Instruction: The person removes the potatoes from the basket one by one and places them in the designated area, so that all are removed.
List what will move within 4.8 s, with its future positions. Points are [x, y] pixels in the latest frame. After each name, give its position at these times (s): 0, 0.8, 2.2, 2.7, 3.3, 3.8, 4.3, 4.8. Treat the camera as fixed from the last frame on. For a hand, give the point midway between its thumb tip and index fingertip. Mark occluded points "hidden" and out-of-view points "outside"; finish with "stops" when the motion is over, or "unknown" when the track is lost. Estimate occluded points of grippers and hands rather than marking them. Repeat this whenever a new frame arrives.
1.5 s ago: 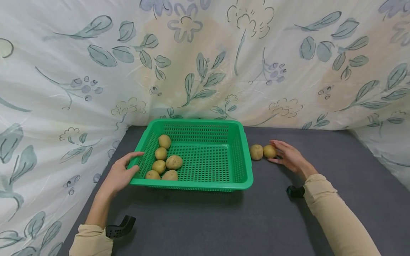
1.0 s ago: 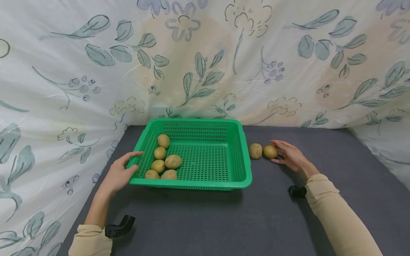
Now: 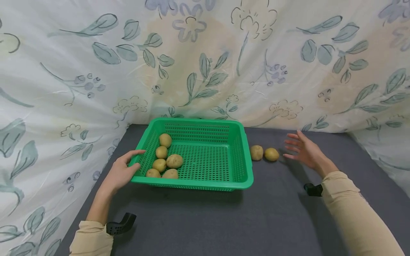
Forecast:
right hand: [295, 132] [285, 107] [239, 85] [223, 90] [210, 98] [204, 105] [196, 112] [190, 119]

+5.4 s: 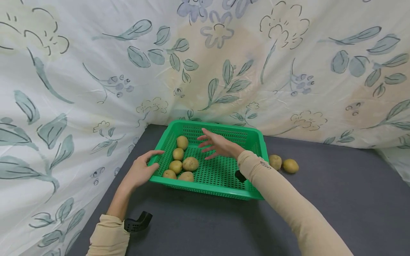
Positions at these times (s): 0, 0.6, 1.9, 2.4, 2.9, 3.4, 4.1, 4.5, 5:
large oval potato: [190, 164] [190, 164] [191, 165] [191, 165] [192, 165] [197, 157] [213, 140] [221, 135] [231, 127]
right hand: [201, 134] [196, 143] [190, 163] [190, 165] [191, 165] [196, 156] [214, 138] [223, 131] [234, 123]

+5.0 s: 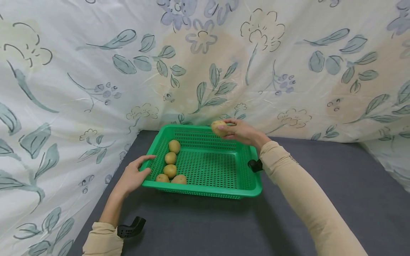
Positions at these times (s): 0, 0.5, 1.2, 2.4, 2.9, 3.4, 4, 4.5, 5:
large oval potato: [219, 128] [236, 123] [256, 124] [283, 137] [292, 147] [296, 158] [297, 162] stops
right hand: [222, 124] [238, 118] [257, 120] [285, 134] [296, 143] [299, 154] [299, 158] [302, 160] [305, 159]

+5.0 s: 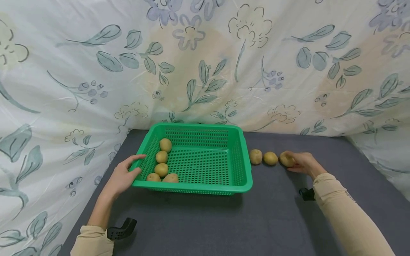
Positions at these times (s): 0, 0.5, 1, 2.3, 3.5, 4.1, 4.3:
right hand: [295, 154] [298, 153] [299, 154] [307, 131] [275, 113] [248, 108] [238, 110]

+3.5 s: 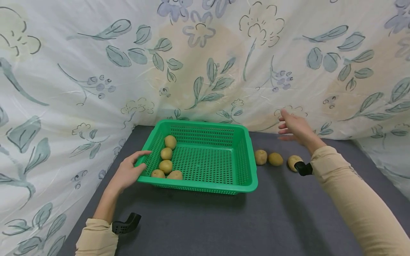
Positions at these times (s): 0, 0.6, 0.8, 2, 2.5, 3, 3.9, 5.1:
right hand: [282, 114] [256, 108] [246, 110] [212, 117] [204, 119] [195, 122] [179, 126] [171, 131]

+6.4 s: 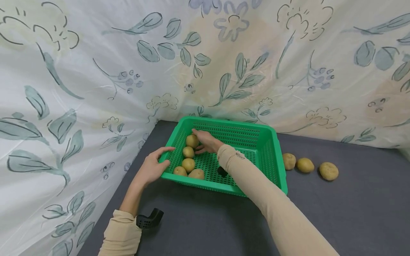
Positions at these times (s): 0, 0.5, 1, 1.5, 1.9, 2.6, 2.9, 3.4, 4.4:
yellow-brown potato: [192, 141] [192, 142] [193, 142] [202, 133] [213, 124] [233, 121] [242, 123] [254, 118] [312, 127]
right hand: [193, 132] [190, 137] [191, 136] [201, 127] [216, 117] [237, 115] [245, 116] [258, 111] [319, 120]

